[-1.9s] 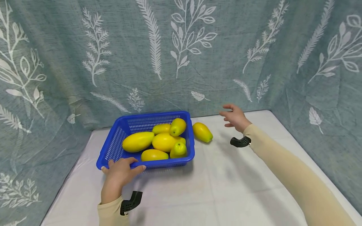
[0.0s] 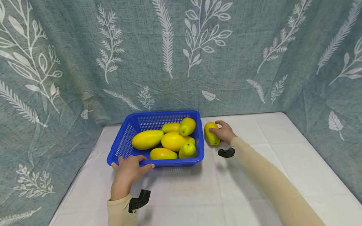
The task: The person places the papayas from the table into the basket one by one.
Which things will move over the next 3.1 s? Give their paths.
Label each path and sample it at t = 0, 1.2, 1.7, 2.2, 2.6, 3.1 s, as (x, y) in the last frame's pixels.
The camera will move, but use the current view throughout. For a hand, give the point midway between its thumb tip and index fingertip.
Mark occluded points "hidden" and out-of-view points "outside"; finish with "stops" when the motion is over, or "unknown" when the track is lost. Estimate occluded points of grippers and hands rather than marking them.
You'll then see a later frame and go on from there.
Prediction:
yellow papaya: (212, 134) (177, 123) (165, 139) (166, 146) stops
right hand: (205, 125) (171, 113) (158, 129) (159, 136) (175, 125) (240, 132)

